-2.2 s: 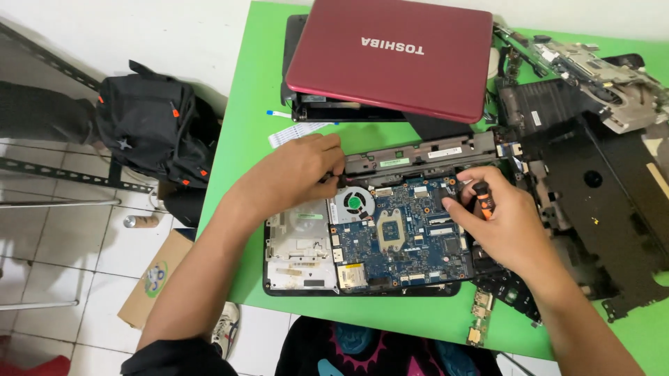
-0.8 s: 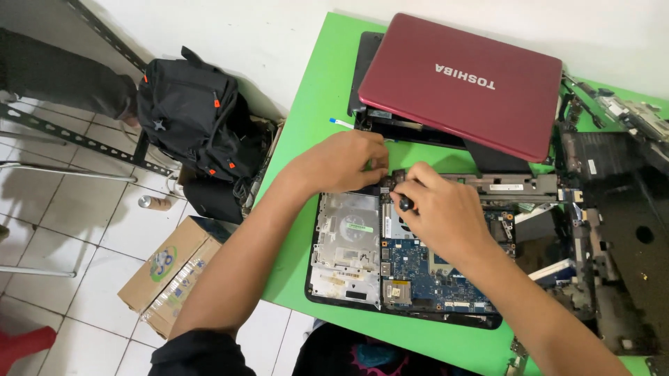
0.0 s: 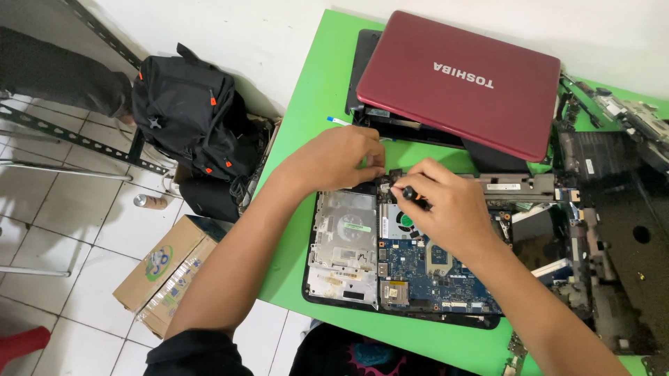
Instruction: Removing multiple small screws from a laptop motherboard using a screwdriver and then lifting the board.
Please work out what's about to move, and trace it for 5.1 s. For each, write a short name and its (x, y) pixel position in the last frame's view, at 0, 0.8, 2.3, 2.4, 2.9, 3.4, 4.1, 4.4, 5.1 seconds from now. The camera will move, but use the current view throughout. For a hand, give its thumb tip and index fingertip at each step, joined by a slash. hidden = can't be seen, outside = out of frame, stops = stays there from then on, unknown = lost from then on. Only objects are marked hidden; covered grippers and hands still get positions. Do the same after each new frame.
black and orange screwdriver: (415, 197) (408, 196) (421, 191) (421, 190) (419, 190) (415, 190) (409, 189) (408, 189) (401, 193)
left hand: (379, 173)/(374, 169) (375, 178)/(374, 174) (376, 194)/(378, 178) (377, 190)/(381, 179) (374, 183)/(372, 178) (370, 174)/(369, 169) (372, 181)/(372, 178) (370, 189)/(369, 187) (373, 188)/(370, 188)
right hand: (397, 185)/(399, 190) (391, 191)/(399, 200) (405, 196)/(407, 197) (406, 195)/(406, 198) (404, 191)/(402, 194) (394, 191)/(401, 196) (390, 191)/(405, 203) (390, 191)/(404, 204) (386, 192)/(388, 189)

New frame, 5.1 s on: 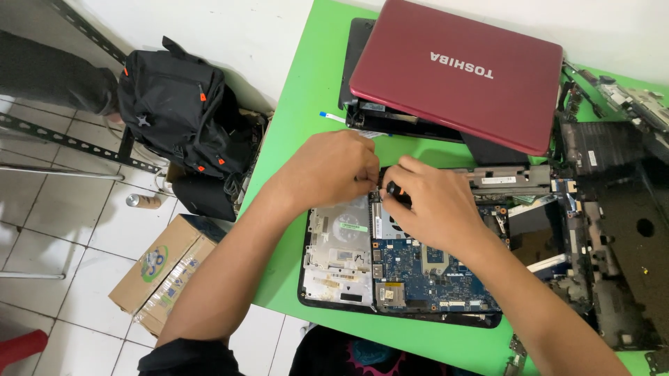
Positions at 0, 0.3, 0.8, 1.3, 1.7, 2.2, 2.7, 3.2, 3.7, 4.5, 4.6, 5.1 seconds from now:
blue laptop motherboard with fan: (440, 260) (440, 260) (440, 260) (442, 259) (454, 260) (514, 266) (543, 265) (611, 275) (584, 263) (598, 241) (607, 246) (602, 254)
black and orange screwdriver: (398, 191) (399, 190) (400, 188) (405, 184) (495, 208) (577, 217) outside outside outside outside outside outside
dark laptop bottom case: (464, 242) (464, 242) (464, 242) (464, 242) (471, 240) (487, 262) stops
left hand: (369, 186)/(366, 186) (370, 186)/(367, 184) (377, 177)/(371, 176) (375, 155)/(367, 160) (386, 167)/(381, 167) (433, 171)/(433, 172) (440, 196)/(445, 193) (576, 197)/(551, 204) (535, 192)/(507, 195) (509, 240)/(514, 218) (519, 263)/(521, 243) (503, 237)/(518, 245)
right hand: (383, 191)/(385, 187) (384, 193)/(389, 185) (388, 190)/(393, 193) (399, 192)/(393, 190) (466, 204)/(463, 214) (538, 204)/(525, 209) (643, 218)/(667, 196) outside (638, 300)/(639, 271) (653, 255)/(664, 245) (653, 250)/(665, 242) (647, 250)/(663, 236)

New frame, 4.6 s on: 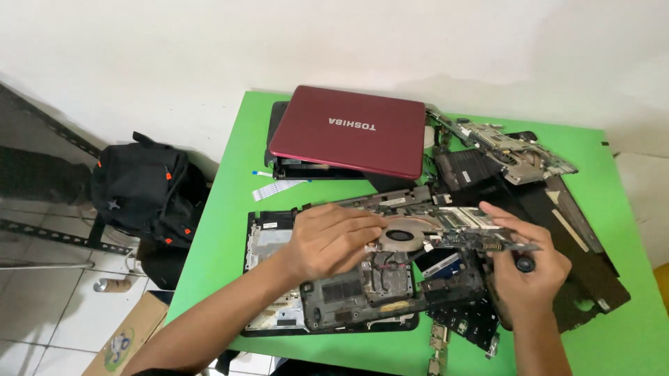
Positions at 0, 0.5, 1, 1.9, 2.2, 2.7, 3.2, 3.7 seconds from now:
blue laptop motherboard with fan: (447, 231) (447, 238) (457, 253) (454, 233) (454, 223) (439, 219) (436, 235) (544, 271)
black and orange screwdriver: (524, 263) (527, 268) (539, 277) (537, 277) (536, 273) (515, 277) (543, 270) (660, 314)
left hand: (376, 249)/(378, 235) (363, 233)/(374, 236) (389, 284)/(389, 279) (375, 232)/(372, 231) (376, 238)/(378, 224) (373, 225)/(360, 217) (382, 234)/(373, 222) (387, 247)/(386, 243)
right hand: (498, 233)/(497, 224) (494, 233)/(497, 220) (525, 318)/(508, 238) (510, 233)/(519, 233) (511, 230)/(523, 232) (490, 235)/(502, 240) (484, 246)/(502, 240) (632, 306)/(620, 286)

